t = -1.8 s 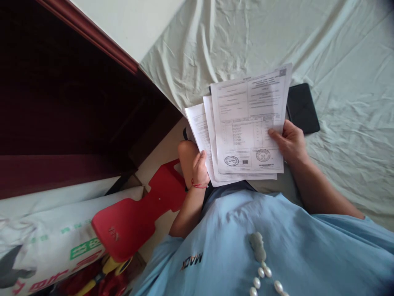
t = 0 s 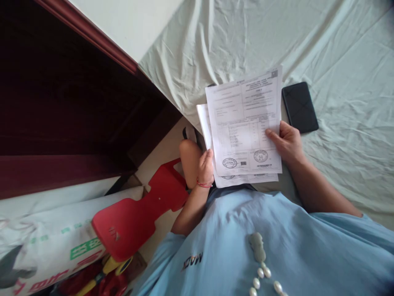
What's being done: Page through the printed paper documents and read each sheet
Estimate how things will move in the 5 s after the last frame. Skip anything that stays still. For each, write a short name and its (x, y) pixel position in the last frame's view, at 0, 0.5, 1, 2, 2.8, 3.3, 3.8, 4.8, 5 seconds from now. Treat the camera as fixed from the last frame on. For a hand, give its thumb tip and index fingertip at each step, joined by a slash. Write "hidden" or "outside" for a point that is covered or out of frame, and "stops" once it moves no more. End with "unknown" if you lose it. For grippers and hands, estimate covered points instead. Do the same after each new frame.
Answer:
stack of printed paper documents: (242, 130) (244, 125) (244, 126) (237, 135) (236, 138) (236, 138) (235, 137) (237, 145) (237, 148)
left hand: (211, 148)/(216, 149) (195, 150)/(199, 145) (199, 149)/(202, 144) (208, 148)/(216, 147) (209, 148)/(216, 147) (209, 148)/(216, 146) (208, 149)/(215, 148) (211, 155)/(217, 155) unknown
right hand: (265, 130)/(265, 130) (281, 119)/(281, 124) (277, 120)/(277, 124) (259, 134)/(267, 142) (257, 136)/(264, 142) (258, 136)/(262, 142) (265, 134)/(267, 124) (263, 133)/(270, 116) (256, 139)/(250, 137)

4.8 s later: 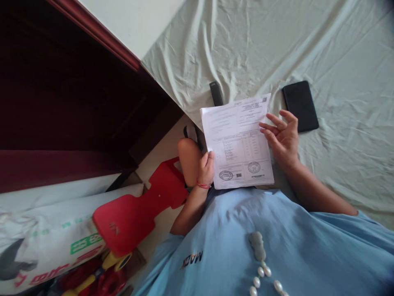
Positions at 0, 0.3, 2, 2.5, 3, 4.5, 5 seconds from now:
stack of printed paper documents: (238, 143) (238, 146) (233, 107) (248, 128) (247, 102) (263, 151) (263, 150)
right hand: (264, 130)/(271, 114) (256, 137)/(250, 135) unknown

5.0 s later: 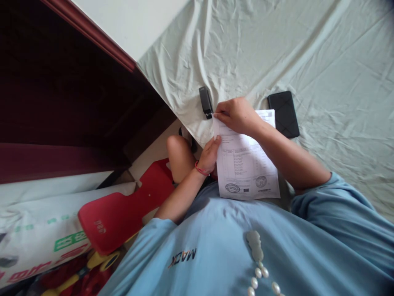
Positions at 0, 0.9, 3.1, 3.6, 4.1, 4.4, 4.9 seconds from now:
stack of printed paper documents: (246, 155) (240, 154) hidden (226, 146) (227, 132) (224, 129) (228, 122)
left hand: (221, 135)/(228, 137) (214, 133)/(213, 138) unknown
right hand: (215, 115)/(216, 120) (218, 115)/(217, 119) (195, 76)/(196, 69) (246, 123)/(245, 121) (249, 129)/(251, 133) (251, 127)/(250, 133) (251, 128)/(255, 132)

